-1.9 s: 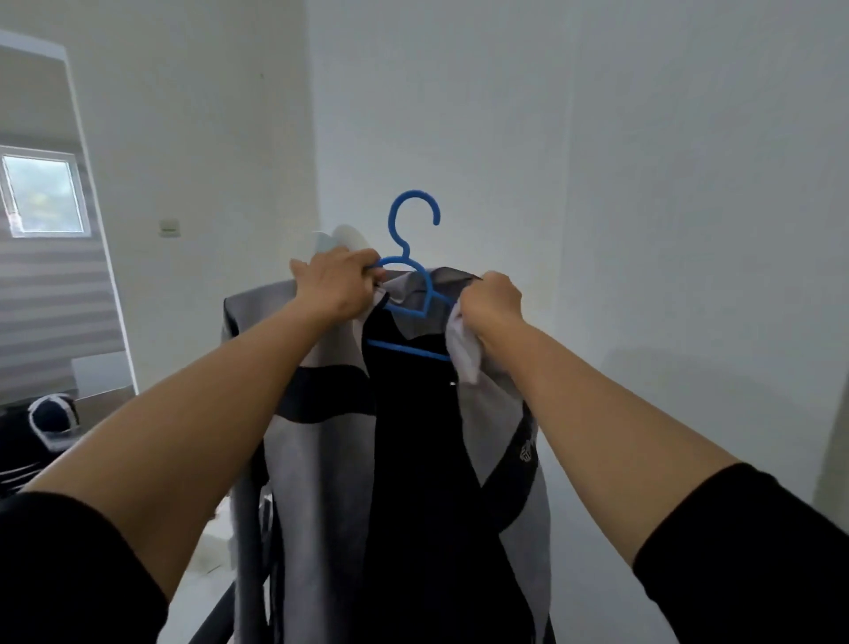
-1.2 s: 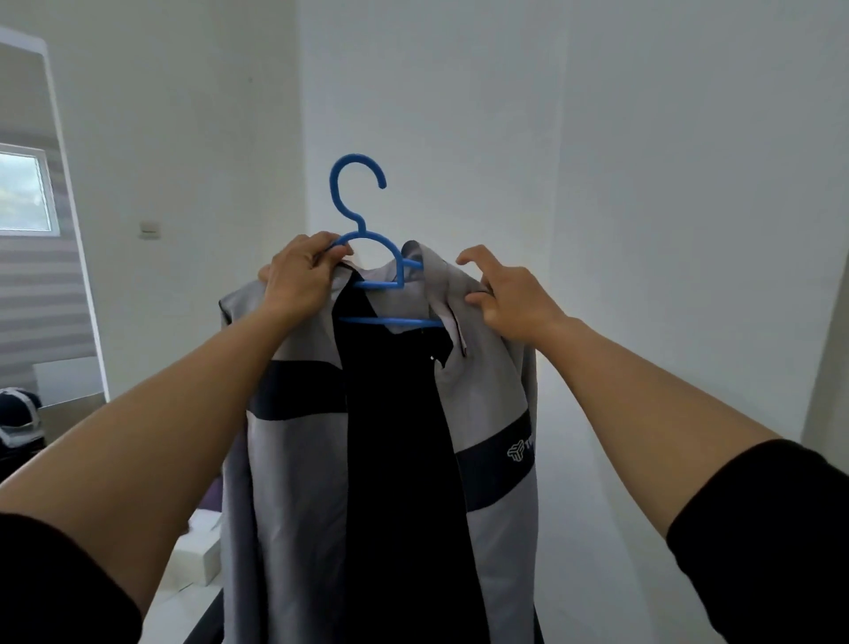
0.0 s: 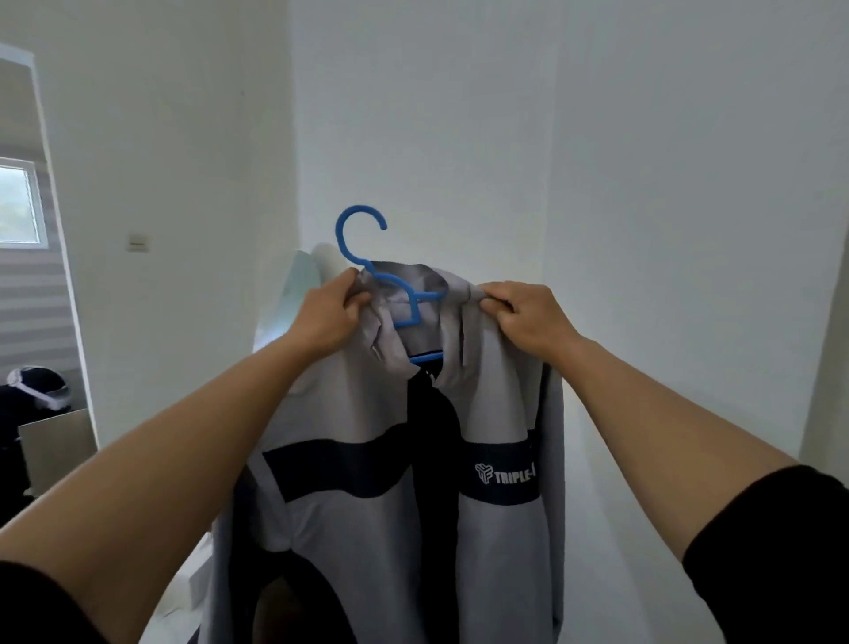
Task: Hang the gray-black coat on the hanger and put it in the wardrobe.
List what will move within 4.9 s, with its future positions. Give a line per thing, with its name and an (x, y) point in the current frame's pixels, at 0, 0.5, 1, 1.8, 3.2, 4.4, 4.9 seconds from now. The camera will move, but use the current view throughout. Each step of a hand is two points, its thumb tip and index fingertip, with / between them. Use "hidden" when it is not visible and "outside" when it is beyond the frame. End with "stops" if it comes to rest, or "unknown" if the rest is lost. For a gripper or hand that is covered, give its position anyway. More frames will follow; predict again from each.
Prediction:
gray-black coat: (405, 465) (411, 476) (413, 471) (461, 484) hidden hidden hidden
blue plastic hanger: (395, 292) (393, 286) (416, 286) (526, 255) outside hidden hidden
left hand: (364, 294)/(360, 299) (381, 308)/(385, 312) (350, 309)/(346, 318) (450, 262)/(439, 261) outside unknown
right hand: (486, 302)/(484, 310) (445, 295)/(447, 315) (477, 279)/(472, 274) (547, 310)/(549, 228) outside unknown

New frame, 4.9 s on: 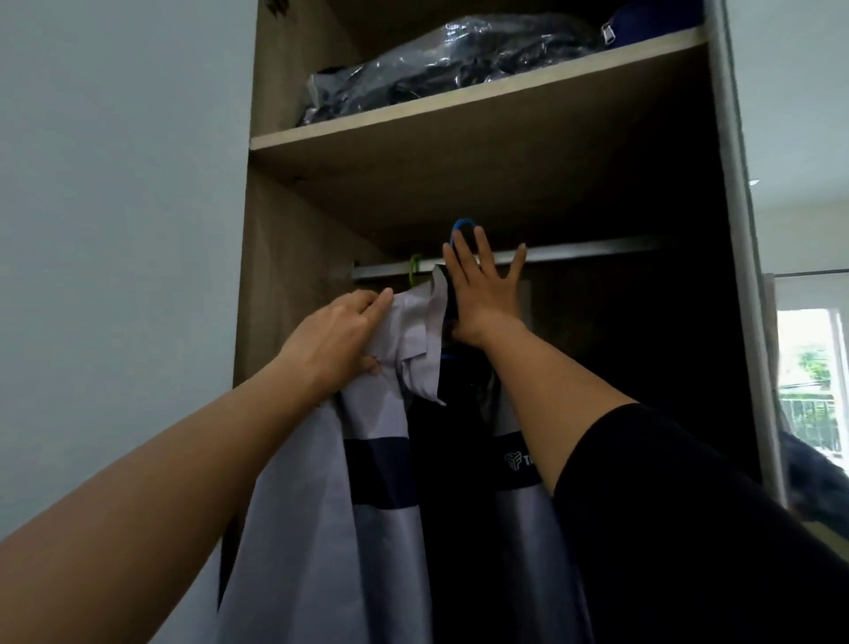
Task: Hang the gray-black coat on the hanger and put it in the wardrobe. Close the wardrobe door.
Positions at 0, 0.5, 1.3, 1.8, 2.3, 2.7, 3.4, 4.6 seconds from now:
gray-black coat: (418, 485) (443, 451) outside hidden hidden hidden hidden hidden
blue plastic hanger: (462, 228) (486, 250) (496, 265) (496, 265) (496, 265) (496, 265) (496, 265) hidden
white wardrobe door: (113, 332) (113, 332) (113, 332) (113, 332) (113, 332) outside outside (395, 629)
left hand: (386, 355)/(395, 275) (426, 363)/(432, 295) (335, 496)/(344, 409) outside unknown
right hand: (445, 320)/(449, 241) (480, 324)/(477, 258) (470, 400)/(467, 334) (215, 624)/(225, 479) unknown

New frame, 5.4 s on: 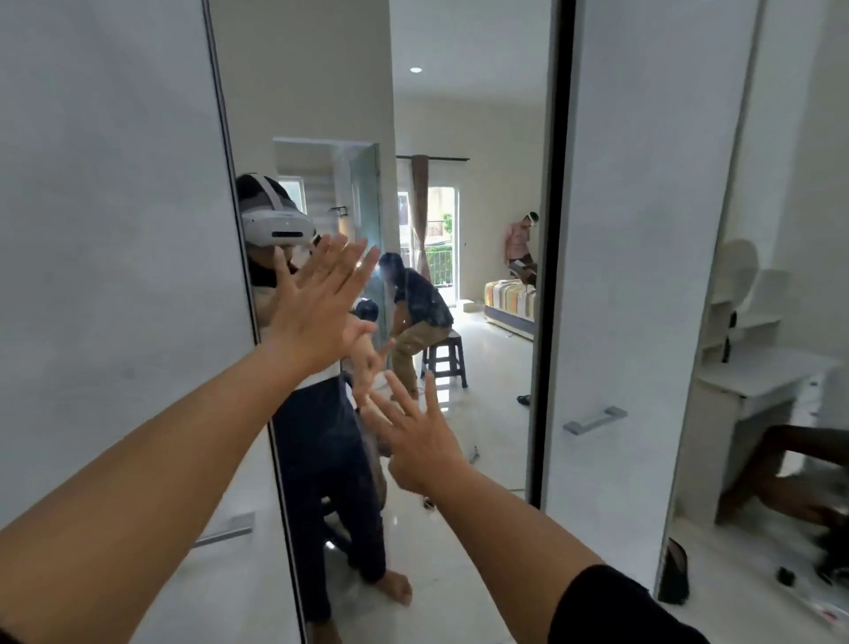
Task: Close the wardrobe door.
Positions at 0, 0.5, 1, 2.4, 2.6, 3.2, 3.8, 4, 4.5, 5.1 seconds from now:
white wardrobe door: (637, 305) (637, 305) (664, 318) outside outside outside outside outside outside hidden
left hand: (378, 316)/(369, 241) (557, 330)/(581, 275) (566, 316)/(578, 261) outside outside outside outside (747, 316)/(761, 250) (527, 485)/(514, 369) unknown
right hand: (383, 449)/(362, 398) (562, 429)/(546, 384) (557, 409)/(538, 377) outside outside outside outside outside/(825, 336) (662, 458)/(633, 390) outside

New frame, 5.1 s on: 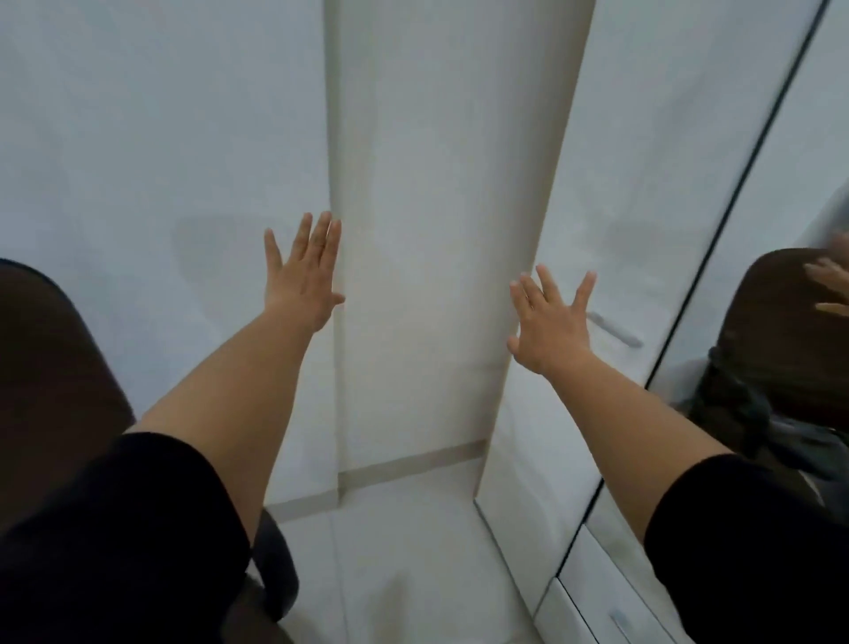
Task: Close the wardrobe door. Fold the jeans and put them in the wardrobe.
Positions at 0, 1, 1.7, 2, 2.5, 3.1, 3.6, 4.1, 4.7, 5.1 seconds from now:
left hand: (346, 288)/(328, 218) outside outside outside/(20, 637) (66, 628)/(50, 609) outside outside outside outside outside
right hand: (508, 327)/(516, 276) (92, 523)/(89, 460) outside/(58, 640) outside outside/(93, 641) (139, 583)/(155, 563) (110, 385)/(131, 364) outside outside outside

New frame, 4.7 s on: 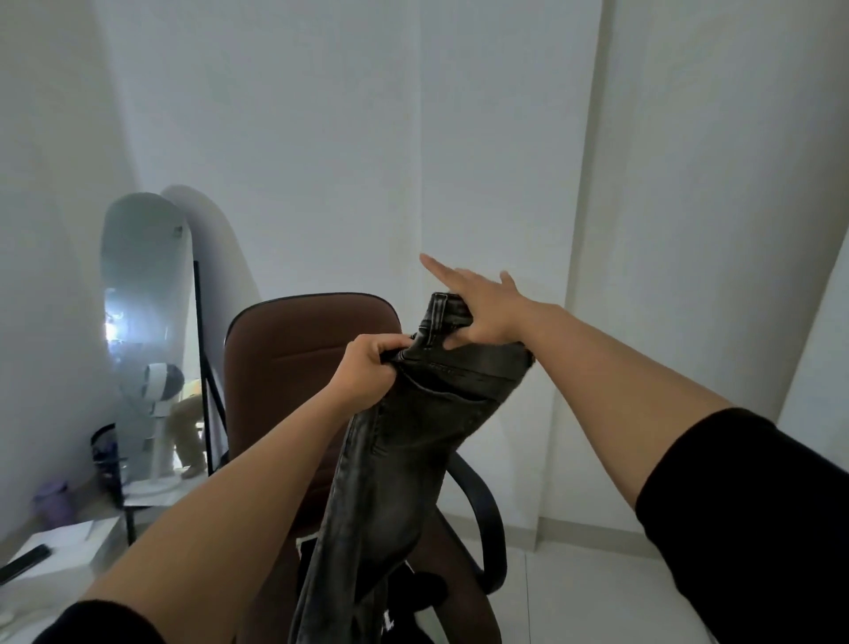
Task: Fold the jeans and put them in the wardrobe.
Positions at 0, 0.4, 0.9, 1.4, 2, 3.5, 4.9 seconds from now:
dark gray jeans: (405, 458) (437, 467) (408, 421) (414, 381) (379, 384) (328, 426) (379, 485)
left hand: (384, 374)/(429, 351) (403, 419)/(427, 365) (384, 307)/(402, 240) (360, 251)/(376, 180) (319, 265)/(280, 214) (283, 230)/(256, 183) (373, 319)/(347, 263)
right hand: (442, 346)/(423, 256) (425, 302)/(409, 230) (446, 362)/(458, 280) (438, 336)/(468, 262) (442, 268)/(404, 233) (382, 333)/(421, 247) (441, 317)/(488, 285)

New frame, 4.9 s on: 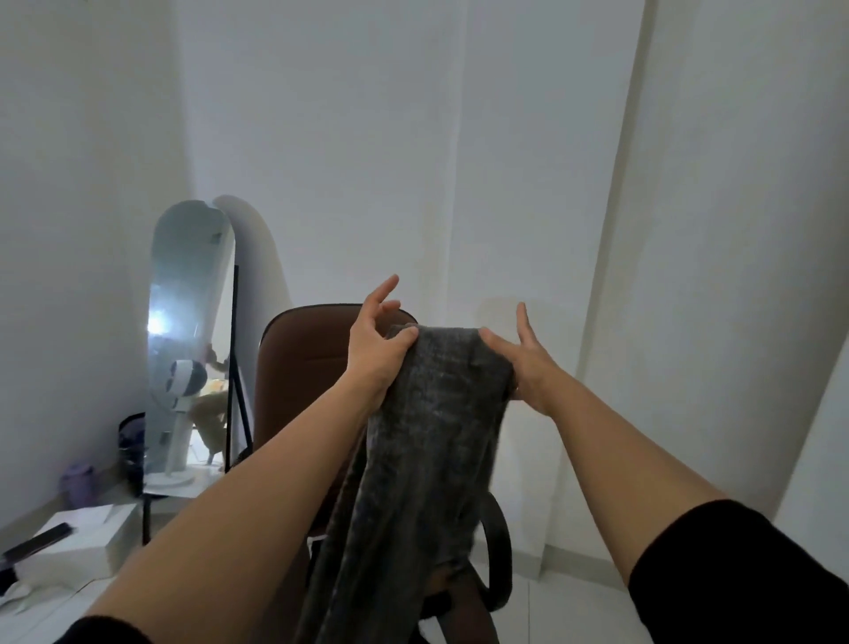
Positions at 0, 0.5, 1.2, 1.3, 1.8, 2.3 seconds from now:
dark gray jeans: (418, 465) (412, 447) (437, 481) (449, 486) (426, 486) (381, 542)
left hand: (414, 325)/(396, 275) (358, 278)/(366, 260) (395, 360)/(378, 322) (401, 371)/(384, 321) (404, 380)/(390, 321) (364, 385)/(349, 336)
right hand: (474, 329)/(516, 304) (442, 360)/(470, 295) (448, 340)/(440, 314) (458, 345)/(452, 315) (478, 391)/(468, 345) (427, 378)/(422, 344)

